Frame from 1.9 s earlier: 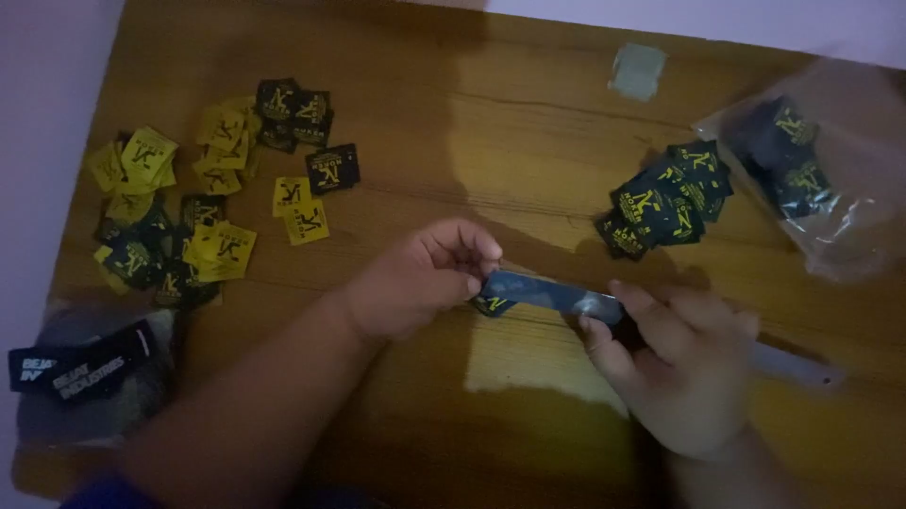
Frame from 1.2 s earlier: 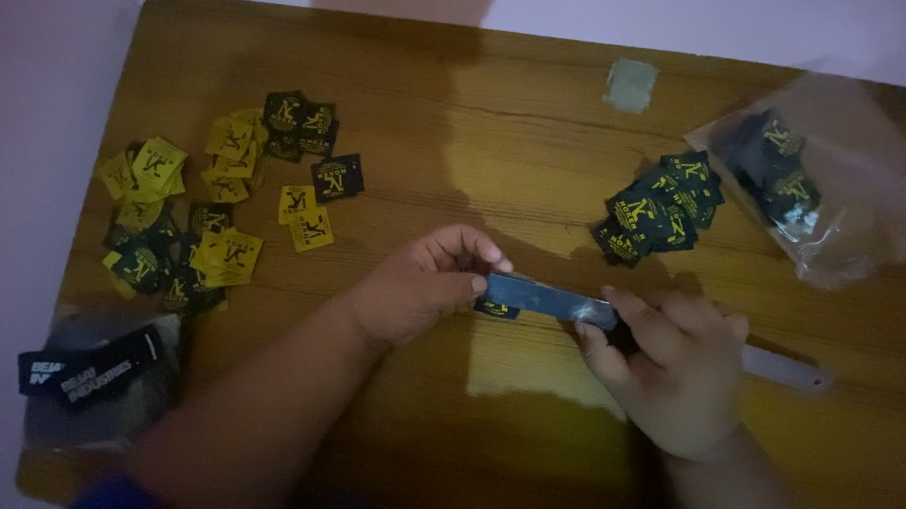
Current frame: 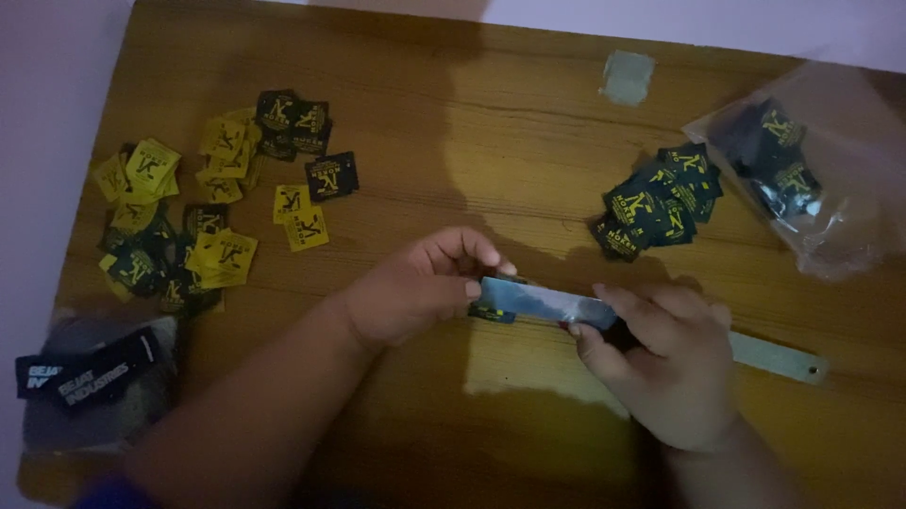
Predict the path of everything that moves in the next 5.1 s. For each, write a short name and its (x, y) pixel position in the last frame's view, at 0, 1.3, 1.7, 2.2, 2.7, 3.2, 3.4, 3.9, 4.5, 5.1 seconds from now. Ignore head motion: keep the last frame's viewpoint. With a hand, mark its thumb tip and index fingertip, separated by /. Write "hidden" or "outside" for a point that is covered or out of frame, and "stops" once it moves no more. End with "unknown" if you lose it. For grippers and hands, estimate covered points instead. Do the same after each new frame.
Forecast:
left hand: (480, 294)/(490, 266) (485, 287)/(494, 279) (487, 288)/(493, 280) (486, 289)/(500, 278) (488, 286)/(491, 279) (479, 275)/(482, 255) (480, 282)/(482, 263) (484, 287)/(480, 265) stops
right hand: (577, 321)/(594, 293) (581, 320)/(609, 296) (579, 324)/(608, 296) (580, 323)/(609, 295) (583, 321)/(608, 292) (585, 317)/(611, 293) (589, 318)/(613, 293) (590, 317)/(614, 292) (585, 321)/(612, 300) (585, 322)/(610, 298)

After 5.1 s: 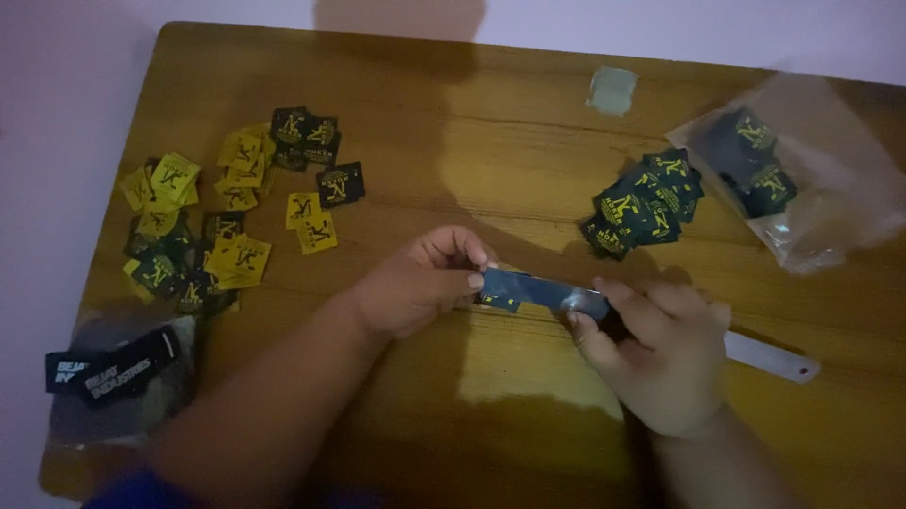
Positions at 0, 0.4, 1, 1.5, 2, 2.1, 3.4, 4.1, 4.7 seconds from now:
black label with yellow logo: (500, 293) (494, 295) (495, 289) (482, 279) (478, 256) (487, 259) (499, 284) (498, 292) (490, 272)
left hand: (481, 284)/(478, 266) (480, 279)/(478, 270) (483, 295)/(502, 266) (480, 259)/(484, 260) (466, 244)/(463, 239) (471, 253)/(467, 249) (477, 277)/(485, 262) (481, 289)/(489, 271) (475, 262)/(468, 247)

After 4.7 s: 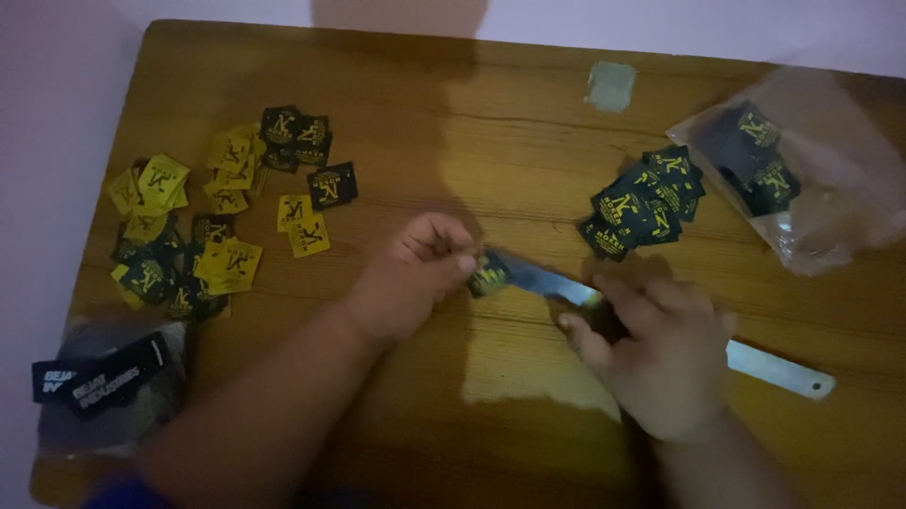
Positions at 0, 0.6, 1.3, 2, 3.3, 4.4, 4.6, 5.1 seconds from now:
steel ruler: (655, 322) (657, 328) (657, 328) (657, 328) (657, 328) (657, 328) (657, 328) (642, 293)
black label with yellow logo: (487, 274) (544, 340) (552, 345) (540, 335) (598, 247) stops
black label with yellow logo: (331, 187) (331, 187) (331, 187) (331, 187) (331, 187) (331, 187) (341, 171) (340, 154)
left hand: (472, 264)/(464, 249) (515, 342)/(527, 311) (514, 329)/(520, 321) (507, 313)/(505, 304) (451, 240)/(452, 236) (346, 180)/(316, 157) (350, 181)/(334, 164) (346, 169)/(331, 149)
right hand: (562, 318)/(598, 278) (531, 355)/(534, 344) (552, 341)/(551, 329) (534, 375)/(535, 337) (567, 318)/(580, 296) (586, 315)/(582, 263) (583, 304)/(581, 260) (622, 295)/(603, 242)

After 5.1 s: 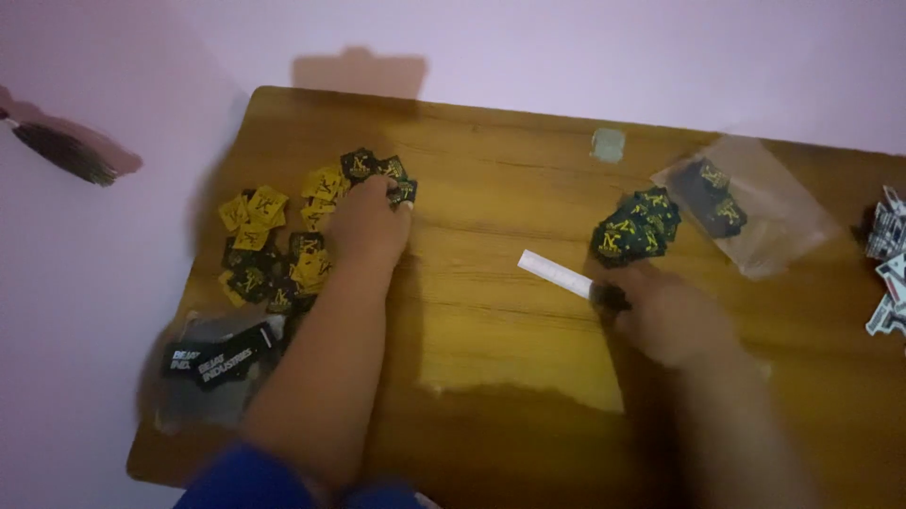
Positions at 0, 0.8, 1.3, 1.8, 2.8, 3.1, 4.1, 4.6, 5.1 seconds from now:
steel ruler: (640, 311) (641, 336) (624, 319) (617, 313) (579, 314) (593, 294) (602, 292) stops
black label with yellow logo: (402, 192) (390, 199) (398, 209) (398, 213) (452, 228) (476, 249) (481, 266) stops
left hand: (401, 204)/(388, 188) (379, 195)/(372, 197) (386, 204)/(380, 199) (389, 202)/(383, 196) (428, 226)/(430, 223) (459, 248)/(452, 246) (468, 250)/(483, 251) stops
right hand: (624, 320)/(607, 276) (607, 337)/(610, 292) (587, 321)/(587, 296) (582, 310)/(591, 288) (547, 324)/(575, 299) (566, 303)/(589, 279) (566, 301)/(587, 269) stops

